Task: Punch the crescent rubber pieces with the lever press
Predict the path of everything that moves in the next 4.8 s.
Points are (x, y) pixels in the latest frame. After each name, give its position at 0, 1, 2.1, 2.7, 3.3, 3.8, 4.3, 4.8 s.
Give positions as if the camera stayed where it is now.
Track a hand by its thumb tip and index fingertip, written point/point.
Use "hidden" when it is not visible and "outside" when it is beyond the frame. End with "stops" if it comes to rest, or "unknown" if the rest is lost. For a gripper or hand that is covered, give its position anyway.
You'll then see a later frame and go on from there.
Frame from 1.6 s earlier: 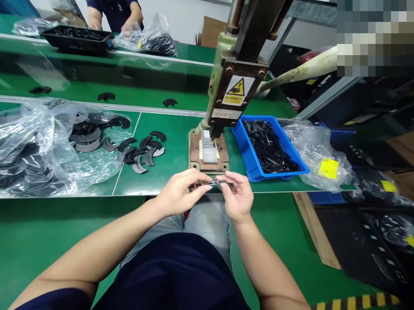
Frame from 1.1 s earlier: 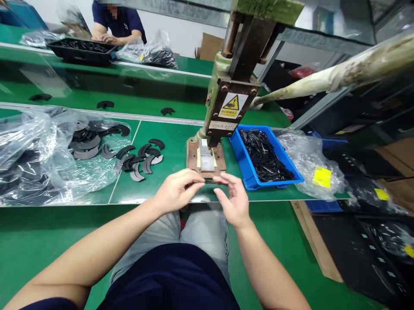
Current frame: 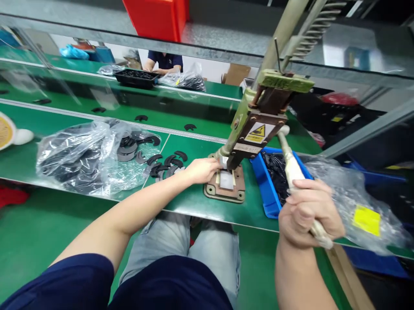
gray-black crescent rubber piece: hidden (215, 158) (224, 171) stops
gray-black crescent rubber piece: hidden hidden hidden (157, 154) (165, 151) (221, 164) stops
left hand: (216, 169)/(222, 169) (212, 160)/(204, 157) (221, 171)/(220, 172) (155, 161)/(154, 153) (170, 153)/(163, 151) (225, 166)/(220, 169) (224, 167)/(216, 168) (225, 167)/(216, 166)
right hand: (304, 210)/(294, 215) (301, 204)/(293, 207) (297, 205)/(294, 207) unknown

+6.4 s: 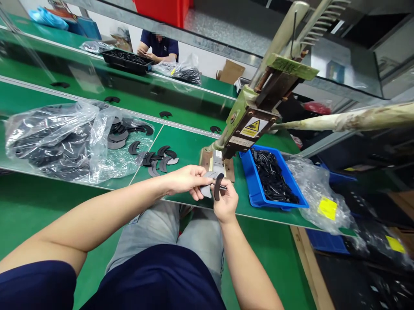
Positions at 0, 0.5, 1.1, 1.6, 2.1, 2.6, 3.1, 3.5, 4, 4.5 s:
thin curved black plastic strip: (218, 186) (216, 182) (245, 176) hidden hidden hidden hidden hidden hidden hidden
gray-black crescent rubber piece: (208, 191) (212, 191) (247, 177) hidden hidden hidden hidden hidden hidden hidden
gray-black crescent rubber piece: (212, 177) (215, 178) (243, 172) hidden hidden hidden hidden hidden hidden hidden
thin curved black plastic strip: hidden hidden hidden hidden hidden hidden (255, 181) (211, 194) (214, 198) (213, 177)
left hand: (219, 179)/(204, 181) (217, 184)/(203, 185) (226, 191)/(231, 187) (238, 226)/(233, 220) (239, 225)/(232, 218) (235, 218)/(226, 211) (221, 202)/(220, 195) (209, 198)/(212, 194) (210, 203)/(213, 197) (215, 184)/(215, 177)
right hand: (213, 185)/(213, 184) (216, 191)/(213, 189) (256, 176)/(254, 175) unknown

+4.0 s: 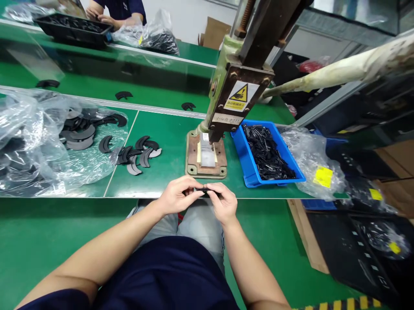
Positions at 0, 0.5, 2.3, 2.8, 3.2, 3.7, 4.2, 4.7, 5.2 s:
cream taped press lever: (343, 71) (343, 71) (279, 146) (277, 148) (278, 148) (282, 144) (278, 143) (278, 140) (279, 143)
thin curved black plastic strip: (204, 189) (199, 166) (209, 147) stops
gray-black crescent rubber piece: hidden hidden (111, 139) (192, 140) (207, 146) (210, 149) (205, 147) stops
gray-black crescent rubber piece: hidden hidden hidden hidden hidden hidden (126, 150) (115, 154) (127, 143)
left hand: (201, 195)/(203, 188) (203, 174)/(202, 166) (121, 144)/(110, 140) (197, 139)/(187, 138) (212, 146)/(205, 145) (209, 150)/(209, 149) (127, 159)/(122, 161) (119, 157)/(113, 153) (127, 145)/(124, 146)
right hand: (209, 192)/(207, 187) (228, 180)/(227, 172) (291, 177)/(272, 181) (290, 176)/(275, 180) (293, 177)/(276, 180) (289, 177)/(277, 181) (302, 207)/(276, 178) (301, 200)/(280, 180) unknown

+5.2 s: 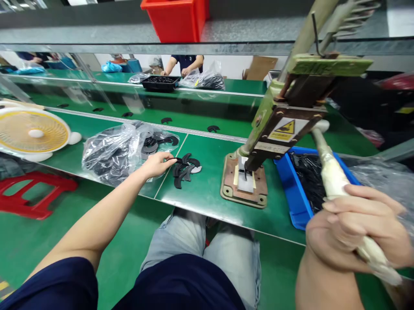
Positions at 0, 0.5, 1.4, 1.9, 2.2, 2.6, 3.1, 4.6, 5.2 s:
cream taped press lever: (336, 182) (339, 186) (341, 187) outside outside outside outside hidden hidden
thin curved black plastic strip: (246, 172) (246, 172) (246, 172) (240, 179) (238, 194) (236, 196) (240, 206) hidden hidden
gray-black crescent rubber piece: (245, 171) (245, 171) (245, 171) (228, 184) (225, 199) (232, 206) (238, 218) hidden hidden
gray-black crescent rubber piece: (175, 160) (229, 164) (237, 165) (229, 169) (228, 182) (235, 187) (240, 194) hidden hidden
left hand: (175, 161)/(173, 162) (233, 171)/(228, 162) (243, 169)/(233, 171) (238, 173)/(225, 176) (234, 186)/(222, 189) (238, 195)/(222, 199) (243, 206)/(235, 194) (261, 250)/(257, 241) (260, 244)/(256, 237)

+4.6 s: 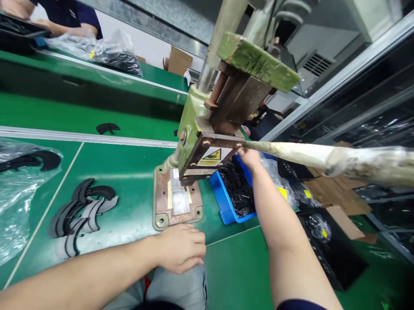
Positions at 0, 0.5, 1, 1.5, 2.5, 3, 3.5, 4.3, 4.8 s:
cream taped press lever: hidden hidden hidden hidden (389, 167) (298, 194) (254, 207) (257, 213) (259, 215)
thin curved black plastic strip: hidden hidden (240, 183) (181, 238) (174, 183) (177, 185) stops
gray-black crescent rubber piece: hidden hidden hidden hidden hidden hidden hidden (153, 185) (172, 185)
left hand: (202, 266)/(198, 257) (201, 260)/(196, 253) (201, 258)/(196, 252) (176, 258)/(183, 247) (166, 189)/(170, 186) (170, 190)/(177, 188) (101, 181)/(95, 173) (160, 177)/(149, 181) (181, 182)/(172, 182)
right hand: (233, 156)/(236, 155) (233, 181)/(234, 178) (240, 184)/(240, 183) (185, 250)/(189, 242) (368, 204)/(393, 105) unknown

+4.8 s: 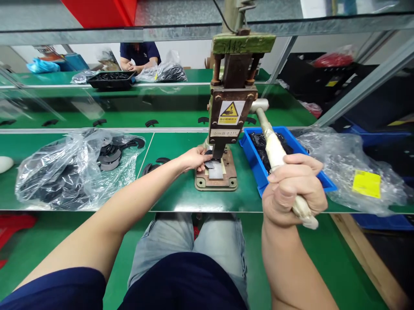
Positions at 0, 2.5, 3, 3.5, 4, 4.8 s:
gray-black crescent rubber piece: hidden (135, 164) (163, 175) (173, 171) (181, 172) (205, 153)
left hand: (217, 156)/(209, 157) (141, 164)/(132, 155) (160, 176)/(160, 166) (174, 173)/(179, 166) (181, 175)/(180, 174) (211, 157)/(204, 159)

